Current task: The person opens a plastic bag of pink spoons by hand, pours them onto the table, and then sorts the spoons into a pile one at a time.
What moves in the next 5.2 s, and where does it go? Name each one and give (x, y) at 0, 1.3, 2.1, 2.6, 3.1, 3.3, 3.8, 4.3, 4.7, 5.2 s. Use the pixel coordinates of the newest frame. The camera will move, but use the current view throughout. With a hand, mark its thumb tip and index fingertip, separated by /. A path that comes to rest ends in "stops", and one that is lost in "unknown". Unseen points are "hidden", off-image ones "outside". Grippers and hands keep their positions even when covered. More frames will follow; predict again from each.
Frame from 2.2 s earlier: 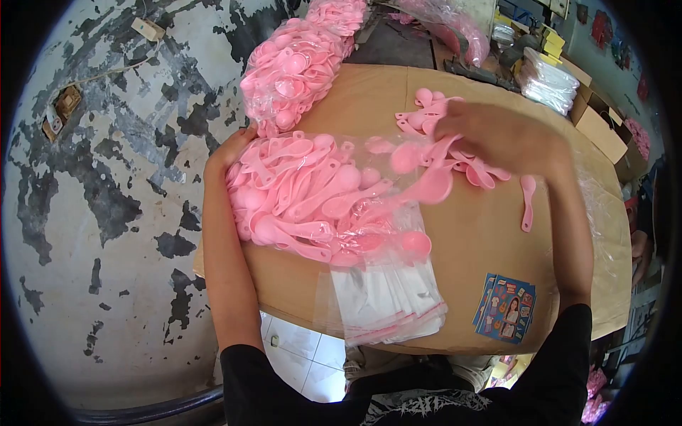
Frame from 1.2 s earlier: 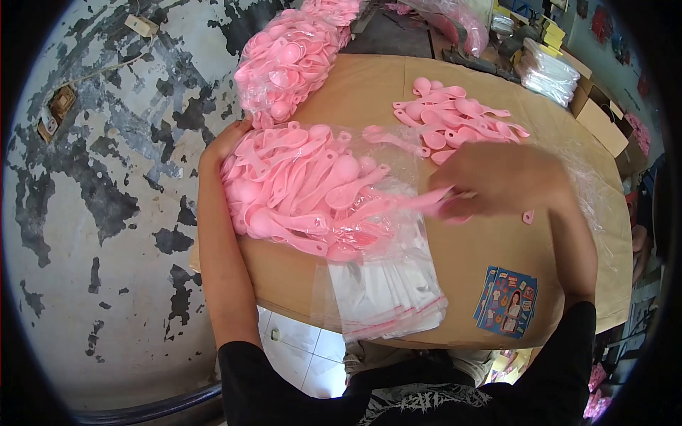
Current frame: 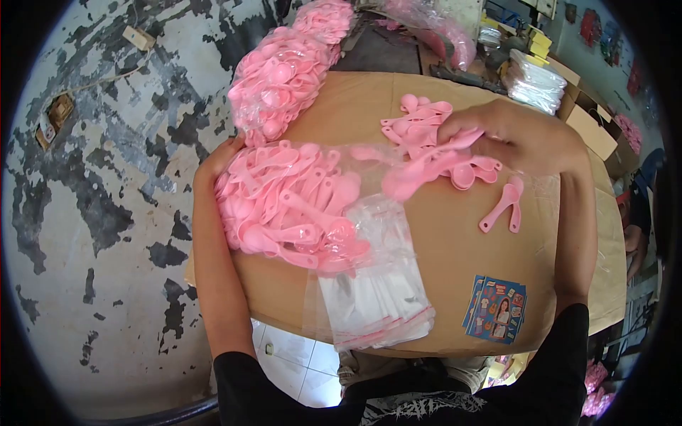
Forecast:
handful of pink spoons: hidden hidden (381, 196) (449, 141) hidden hidden hidden hidden hidden hidden
handful of pink spoons: hidden hidden hidden hidden hidden (326, 206) (410, 162) hidden hidden hidden
right hand: (474, 144)/(444, 137) (472, 139)/(452, 128) (386, 204)/(362, 195) (475, 152)/(445, 134) (351, 212)/(324, 193) (350, 217)/(329, 192) (439, 148)/(435, 139) (348, 222)/(331, 191) (401, 181)/(378, 158) (381, 235)/(380, 222)

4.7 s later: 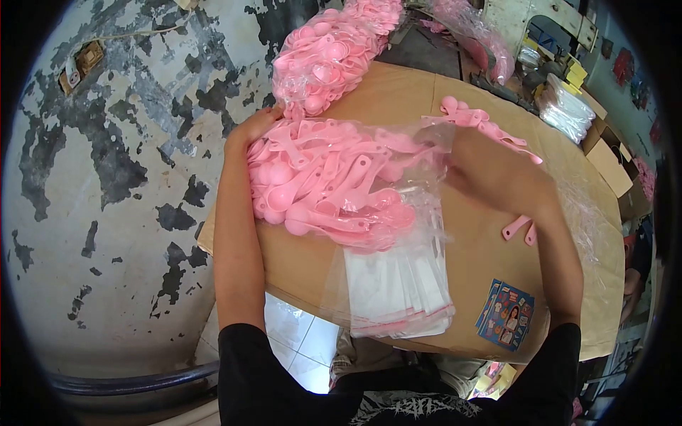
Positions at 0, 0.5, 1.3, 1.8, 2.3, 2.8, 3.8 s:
handful of pink spoons: hidden hidden hidden (368, 187) (468, 161) hidden hidden
right hand: (447, 174)/(427, 149) (418, 223)/(416, 211) (500, 141)/(493, 116) (402, 188)/(413, 188) (496, 173)/(472, 145) (402, 203)/(398, 193) (379, 176)/(365, 156)

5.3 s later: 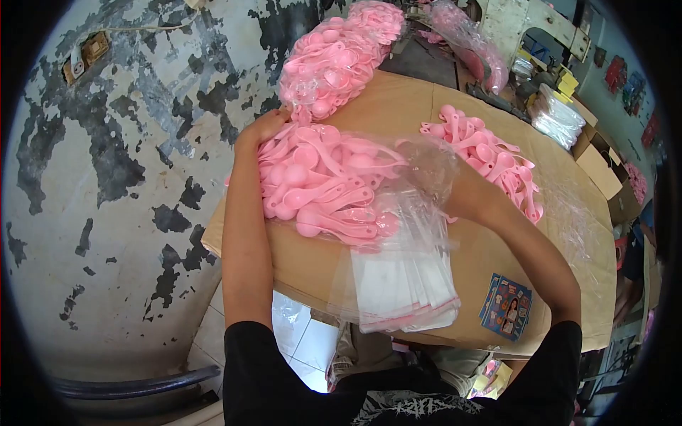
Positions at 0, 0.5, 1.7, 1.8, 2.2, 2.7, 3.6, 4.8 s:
handful of pink spoons: hidden hidden (414, 170) (452, 172) hidden hidden hidden hidden
right hand: (411, 185)/(399, 163) (443, 203)/(425, 177) (455, 177)/(438, 158) (494, 178)/(478, 153) (434, 214)/(428, 196) (395, 210)/(391, 202) (390, 193)/(382, 174) (427, 211)/(412, 193)

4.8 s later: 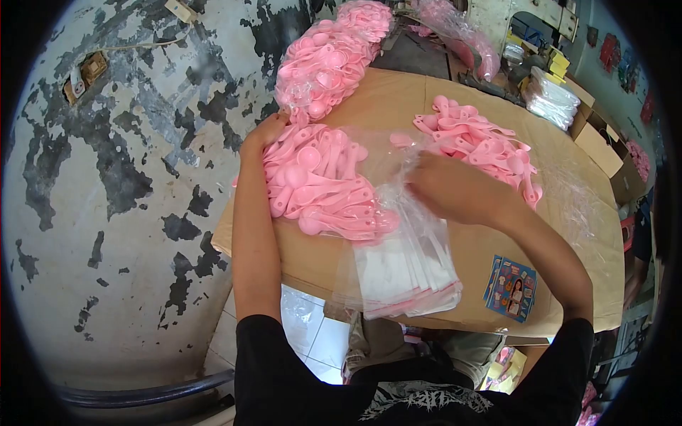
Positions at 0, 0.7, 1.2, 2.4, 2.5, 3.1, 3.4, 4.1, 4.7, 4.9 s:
handful of pink spoons: hidden hidden hidden hidden hidden hidden hidden hidden (404, 131) (468, 82)
left hand: (289, 108)/(289, 120) (291, 107)/(293, 122) (285, 109)/(275, 124) (268, 130)/(274, 136) (264, 125)/(270, 129) (310, 132)/(309, 133) (317, 124)/(313, 118) (315, 126)/(317, 130) stops
right hand: (423, 198)/(407, 182) (432, 187)/(410, 167) (464, 222)/(458, 208) (395, 300)/(383, 282) (383, 315)/(374, 293) (399, 189)/(390, 177) (381, 170)/(377, 143) (389, 176)/(386, 154) (435, 134)/(433, 131) (489, 92)/(483, 85)

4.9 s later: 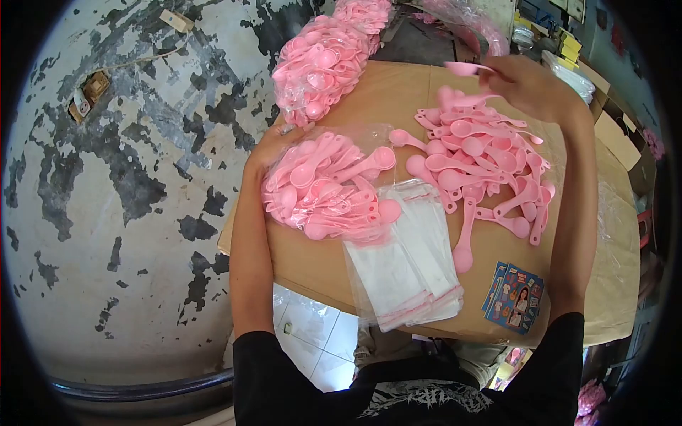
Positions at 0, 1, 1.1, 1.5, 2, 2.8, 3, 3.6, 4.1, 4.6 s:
handful of pink spoons: hidden hidden hidden (351, 185) (406, 134) hidden hidden hidden hidden hidden
handful of pink spoons: hidden hidden hidden hidden hidden (400, 187) (392, 193) (441, 113) hidden hidden
handful of pink spoons: hidden hidden hidden hidden hidden hidden hidden (396, 223) (388, 221) (385, 213)
right hand: (489, 83)/(482, 75) (416, 174)/(405, 156) (373, 201)/(370, 188) (372, 176)/(367, 169) (439, 101)/(440, 103) (475, 120)/(460, 89) (411, 201)/(391, 181) (466, 138)/(448, 115) (394, 225)/(385, 205) (416, 209)/(408, 198)

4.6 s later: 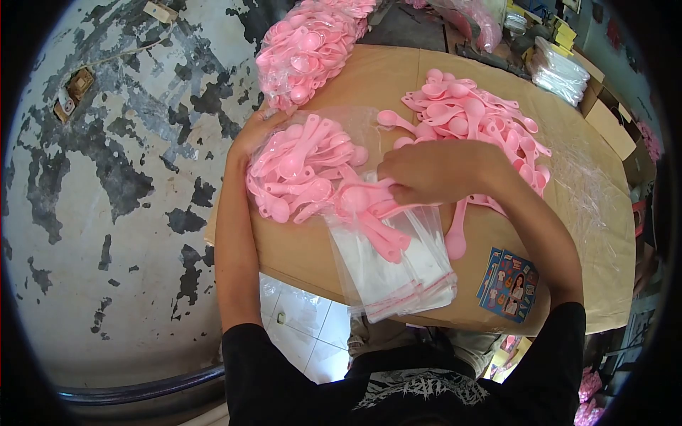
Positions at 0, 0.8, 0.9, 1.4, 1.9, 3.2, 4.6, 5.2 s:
right hand: (406, 193)/(398, 182) (391, 202)/(386, 179) (383, 229)/(386, 210) (460, 121)/(448, 86) (351, 224)/(344, 201) (358, 177)/(362, 169) (449, 115)/(427, 95) (372, 155)/(364, 141)

